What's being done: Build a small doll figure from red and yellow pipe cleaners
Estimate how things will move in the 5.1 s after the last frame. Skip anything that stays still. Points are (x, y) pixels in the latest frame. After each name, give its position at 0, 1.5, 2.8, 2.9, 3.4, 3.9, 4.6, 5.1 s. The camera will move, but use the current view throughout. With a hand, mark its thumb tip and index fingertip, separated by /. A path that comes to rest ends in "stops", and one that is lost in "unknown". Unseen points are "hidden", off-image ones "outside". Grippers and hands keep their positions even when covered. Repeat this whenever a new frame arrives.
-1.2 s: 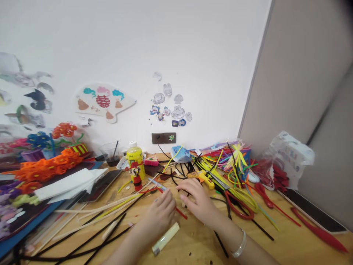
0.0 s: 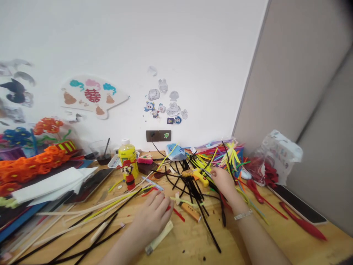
long red pipe cleaner: (152, 191) (134, 200) (129, 200) (129, 198) (129, 214) (132, 220) stops
left hand: (169, 208)/(173, 205) (165, 205)/(167, 208) (166, 205)/(171, 203) (168, 206)/(171, 203) (166, 206)/(171, 201) (164, 207)/(175, 194) (167, 210)/(178, 194) (164, 206)/(176, 193)
right hand: (214, 175)/(211, 174) (172, 204)/(175, 210) (173, 200)/(175, 204) (175, 203)/(176, 206) (177, 202)/(180, 208) (174, 196)/(177, 206) (176, 193)/(174, 204) (173, 201)/(180, 214)

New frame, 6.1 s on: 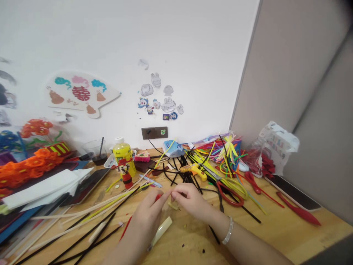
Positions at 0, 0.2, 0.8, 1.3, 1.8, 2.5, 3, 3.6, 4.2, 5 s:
long red pipe cleaner: (127, 225) (139, 217) (167, 198) (148, 244) (140, 250) (164, 227) (142, 246) (135, 257) (172, 227) (157, 230)
small coiled red pipe cleaner piece: (158, 197) (161, 198) hidden hidden hidden (162, 203) hidden hidden hidden (158, 209)
left hand: (162, 202)/(174, 194) (168, 205)/(180, 194) (163, 201)/(174, 199) (172, 201)/(176, 187) (167, 201)/(175, 196) (174, 202)/(177, 187) (167, 200)/(174, 195) (167, 203)/(176, 199) (178, 205)/(183, 194) (169, 204)/(177, 189)
right hand: (172, 193)/(174, 205) (174, 190)/(172, 202) (172, 195)/(176, 206) (175, 185)/(178, 199) (175, 195)/(179, 205) (176, 186)/(177, 198) (174, 199)/(178, 211) (174, 199)/(181, 210) (177, 190)/(183, 205) (176, 189)/(180, 201)

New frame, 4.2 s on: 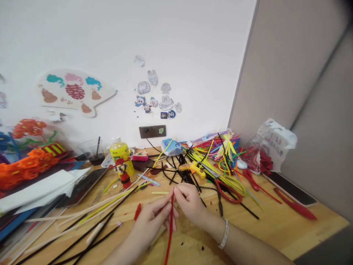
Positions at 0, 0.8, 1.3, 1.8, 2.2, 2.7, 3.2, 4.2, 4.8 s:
long red pipe cleaner: (171, 226) (156, 229) (164, 224) (172, 222) (173, 224) (175, 210) (172, 207) (194, 223) (178, 225)
small coiled red pipe cleaner piece: hidden (156, 208) (162, 202) (162, 201) (162, 202) (159, 192) (163, 191) (159, 196) (152, 194)
left hand: (176, 204)/(181, 192) (168, 203)/(175, 188) (168, 199)/(166, 181) (165, 203)/(163, 183) (165, 205)/(162, 182) (167, 193)/(164, 193) (166, 193)/(164, 192) (169, 199)/(166, 197) (166, 196)/(160, 196)
right hand: (175, 189)/(182, 203) (175, 188)/(178, 200) (172, 186)/(174, 196) (167, 199)/(165, 201) (164, 203)/(166, 203) (174, 187)/(173, 193) (173, 189)/(169, 189) (167, 193)/(168, 205) (166, 204)/(168, 213)

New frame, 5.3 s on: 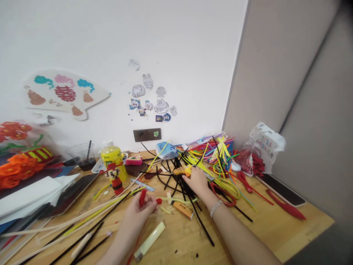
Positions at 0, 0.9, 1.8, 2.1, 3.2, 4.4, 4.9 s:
long red pipe cleaner: (135, 245) (135, 239) (133, 232) (139, 226) (137, 225) (136, 225) (133, 228)
small coiled red pipe cleaner piece: (142, 197) (142, 197) (132, 196) (132, 196) (131, 196) stops
yellow hot glue gun: (186, 171) (190, 162) (170, 177) stops
left hand: (160, 201)/(149, 203) (158, 198)/(151, 202) (147, 198)/(143, 199) (150, 195)/(142, 197) (149, 194)/(140, 197) stops
right hand: (185, 176)/(191, 172) (189, 166)/(191, 164) (175, 185)/(175, 175) (178, 183)/(177, 174) (180, 180)/(177, 172) (179, 182)/(176, 173) (181, 179)/(178, 170)

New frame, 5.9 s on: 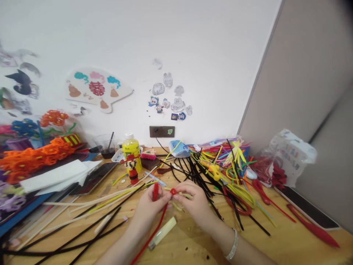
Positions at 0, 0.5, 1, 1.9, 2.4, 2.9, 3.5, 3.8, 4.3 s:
long red pipe cleaner: (158, 225) (174, 222) (178, 220) (177, 222) (173, 219) (169, 211) (170, 216) stops
small coiled red pipe cleaner piece: (156, 191) (162, 194) (171, 195) (171, 196) (170, 195) (170, 193) stops
left hand: (174, 193)/(163, 197) (173, 193)/(170, 200) (173, 200)/(178, 197) (171, 199)/(173, 200) (170, 198)/(173, 201) (170, 199)/(174, 198) (167, 195)/(171, 194) (165, 198)/(170, 196) (166, 199)/(170, 200)
right hand: (174, 195)/(174, 193) (180, 190)/(180, 193) (181, 194)/(178, 196) (179, 196)/(178, 201) (179, 195)/(177, 199) (179, 195)/(176, 196) (177, 200)/(168, 186) (176, 200)/(166, 190) (177, 202)/(168, 190)

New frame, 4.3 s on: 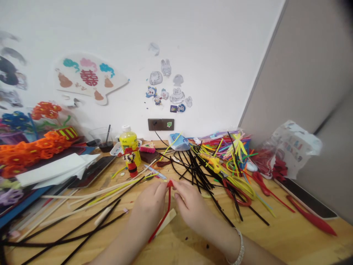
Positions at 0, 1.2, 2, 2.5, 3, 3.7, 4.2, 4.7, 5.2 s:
long red pipe cleaner: (168, 209) (167, 220) (142, 206) (150, 177) (154, 168) (170, 172) (185, 182) (183, 188) (185, 224)
small coiled red pipe cleaner piece: (169, 184) (169, 182) (172, 191) (172, 188) (170, 189) (169, 187) (171, 185) (169, 183) (166, 184)
left hand: (165, 192)/(169, 192) (171, 183)/(170, 193) (176, 189)/(173, 201) (176, 190)/(174, 201) (171, 194)/(173, 185) (171, 191)/(174, 184) (172, 184)/(176, 184) (172, 183)/(173, 184) (167, 182)/(168, 179)
right hand: (176, 194)/(167, 183) (180, 188)/(170, 179) (175, 192)/(175, 190) (176, 190)/(178, 189) (176, 189)/(177, 189) (176, 189)/(174, 188) (187, 177)/(181, 173) (178, 190)/(170, 181) (175, 193)/(168, 184)

